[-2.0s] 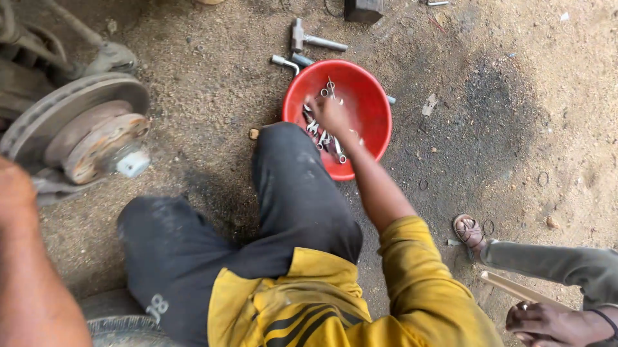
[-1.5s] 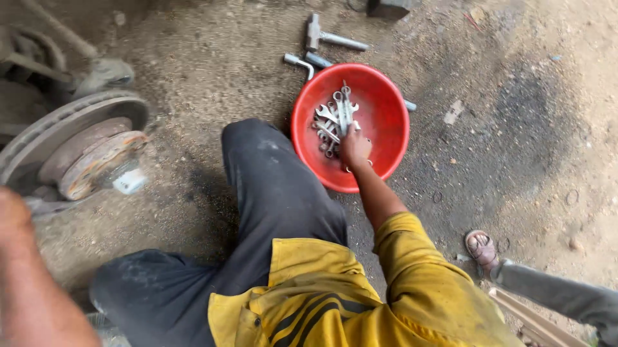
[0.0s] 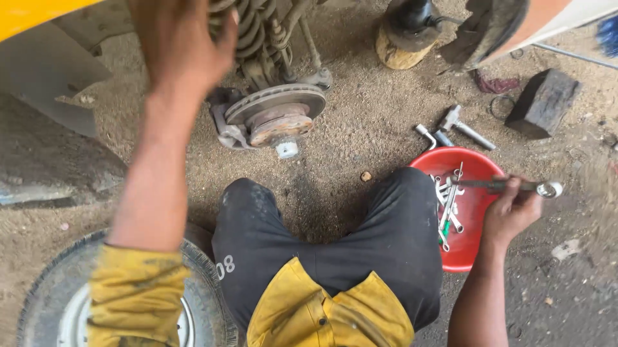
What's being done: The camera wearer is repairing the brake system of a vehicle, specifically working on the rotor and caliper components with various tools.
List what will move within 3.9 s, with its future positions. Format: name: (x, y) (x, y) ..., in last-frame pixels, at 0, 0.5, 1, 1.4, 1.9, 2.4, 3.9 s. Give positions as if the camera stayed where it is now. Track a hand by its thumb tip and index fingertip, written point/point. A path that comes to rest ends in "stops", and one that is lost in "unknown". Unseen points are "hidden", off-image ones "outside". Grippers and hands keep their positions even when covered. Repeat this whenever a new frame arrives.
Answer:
long silver double-ended ring spanner: (504, 186) (408, 103) (351, 105) (399, 75) (372, 92) (337, 98) (381, 68)
right hand: (517, 177)/(514, 175) (457, 116)/(448, 110) (369, 135)/(372, 126) (428, 73)/(416, 60) (332, 69)/(332, 51) (330, 83)/(333, 44) (407, 93)/(399, 85)

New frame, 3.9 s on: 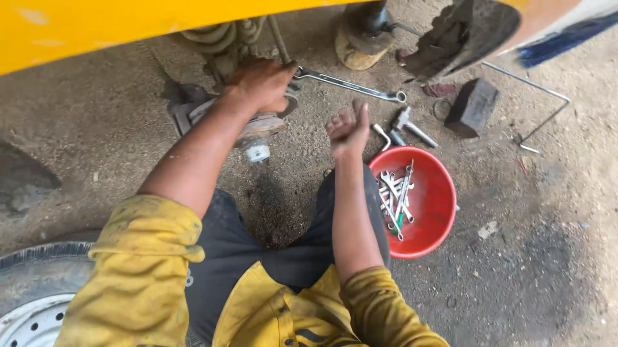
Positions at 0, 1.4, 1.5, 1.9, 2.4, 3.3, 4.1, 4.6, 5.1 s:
long silver double-ended ring spanner: (350, 85) (350, 90) (355, 84) (326, 117) (313, 123) (329, 113) (300, 123) (334, 108) (292, 124)
right hand: (369, 107)/(361, 99) (346, 74)/(335, 80) (346, 68)/(336, 70) (337, 96)/(322, 90) (329, 113)/(313, 96) (341, 96)/(325, 101) (301, 121)/(296, 111) (345, 90)/(328, 101) (294, 126)/(290, 122)

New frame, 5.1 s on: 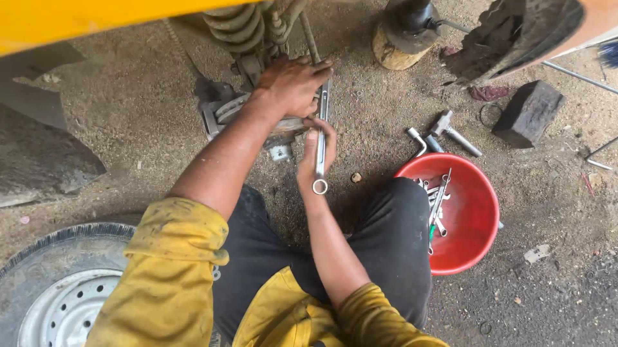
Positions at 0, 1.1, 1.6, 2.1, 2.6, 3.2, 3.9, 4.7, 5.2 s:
long silver double-ended ring spanner: (323, 127) (395, 77) (347, 137) (335, 135) (394, 108) (369, 135) (401, 77) (374, 73) (374, 75)
left hand: (308, 103)/(326, 69) (316, 105)/(332, 67) (315, 112)/(335, 71) (307, 111)/(332, 76) (324, 109)/(339, 67) (323, 110)/(335, 77) (334, 98)/(342, 59) outside (157, 76)/(136, 73)
right hand: (325, 131)/(321, 125) (413, 55)/(395, 66) (345, 134)/(335, 131) (324, 137)/(324, 137) (412, 94)/(395, 104) (380, 124)/(362, 123) (409, 64)/(395, 67) (382, 67)/(369, 70) (380, 65)/(365, 70)

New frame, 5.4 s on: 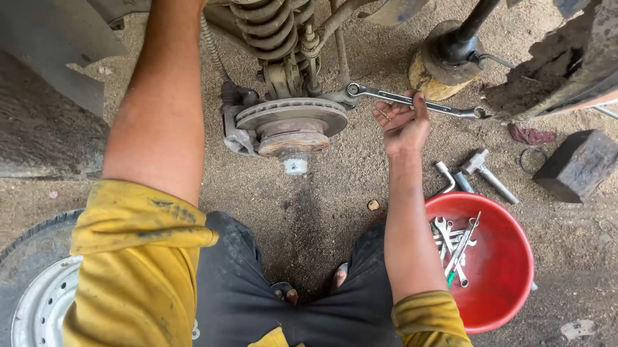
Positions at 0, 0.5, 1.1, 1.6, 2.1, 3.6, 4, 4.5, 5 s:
long silver double-ended ring spanner: (415, 102) (418, 107) (425, 104) (374, 144) (397, 137) (437, 95) (412, 137) stops
right hand: (420, 94)/(404, 96) (423, 97)/(407, 99) (431, 94)/(416, 98) (367, 130)/(367, 122) (394, 125)/(387, 112) (458, 81)/(433, 68) (434, 129)/(418, 116) (439, 135)/(415, 130) (442, 141)/(421, 137)

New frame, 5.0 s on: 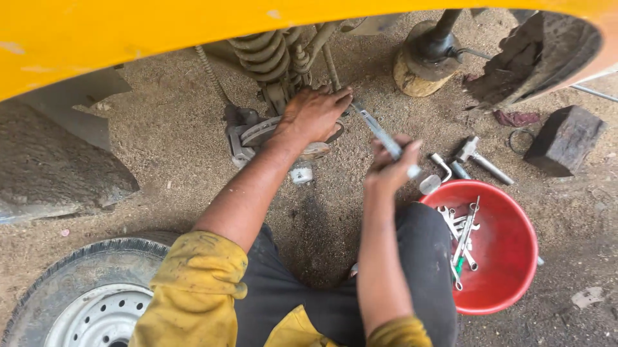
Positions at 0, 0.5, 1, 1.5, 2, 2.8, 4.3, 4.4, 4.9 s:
long silver double-ended ring spanner: (389, 143) (412, 112) (366, 149) (405, 122) (406, 126) (347, 157) (341, 156) (349, 153) (411, 116)
right hand: (419, 140)/(399, 139) (431, 104)/(420, 99) (379, 155)/(368, 150) (427, 110)/(401, 102) (413, 105)/(390, 107) (352, 152)/(336, 151) (335, 161)/(332, 156) (353, 161)/(341, 156) (439, 105)/(418, 96)

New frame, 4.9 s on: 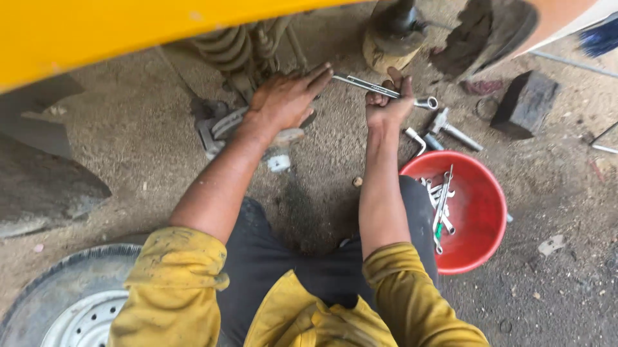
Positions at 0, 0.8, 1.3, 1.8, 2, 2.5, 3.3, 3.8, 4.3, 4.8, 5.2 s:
long silver double-ended ring spanner: (380, 91) (368, 71) (372, 71) (371, 72) (372, 75) (372, 87) (371, 88) (330, 127) (377, 84) (326, 128) (368, 93)
left hand: (303, 105)/(320, 70) (301, 114)/(312, 72) (305, 113)/(313, 67) (305, 115)/(312, 72) (305, 116)/(306, 75) (305, 117)/(316, 65) (301, 111)/(308, 67) (297, 114)/(304, 71) (298, 109)/(312, 65) (297, 113)/(305, 71) (300, 112)/(308, 66)
right hand: (407, 75)/(385, 68) (389, 55)/(372, 58) (394, 53)/(381, 67) (392, 59)/(379, 72) (390, 61)/(378, 66) (395, 73)/(379, 86) (409, 79)/(386, 102) (341, 141)/(327, 149) (405, 77)/(391, 92) (335, 121)/(325, 113) (378, 78)/(365, 75)

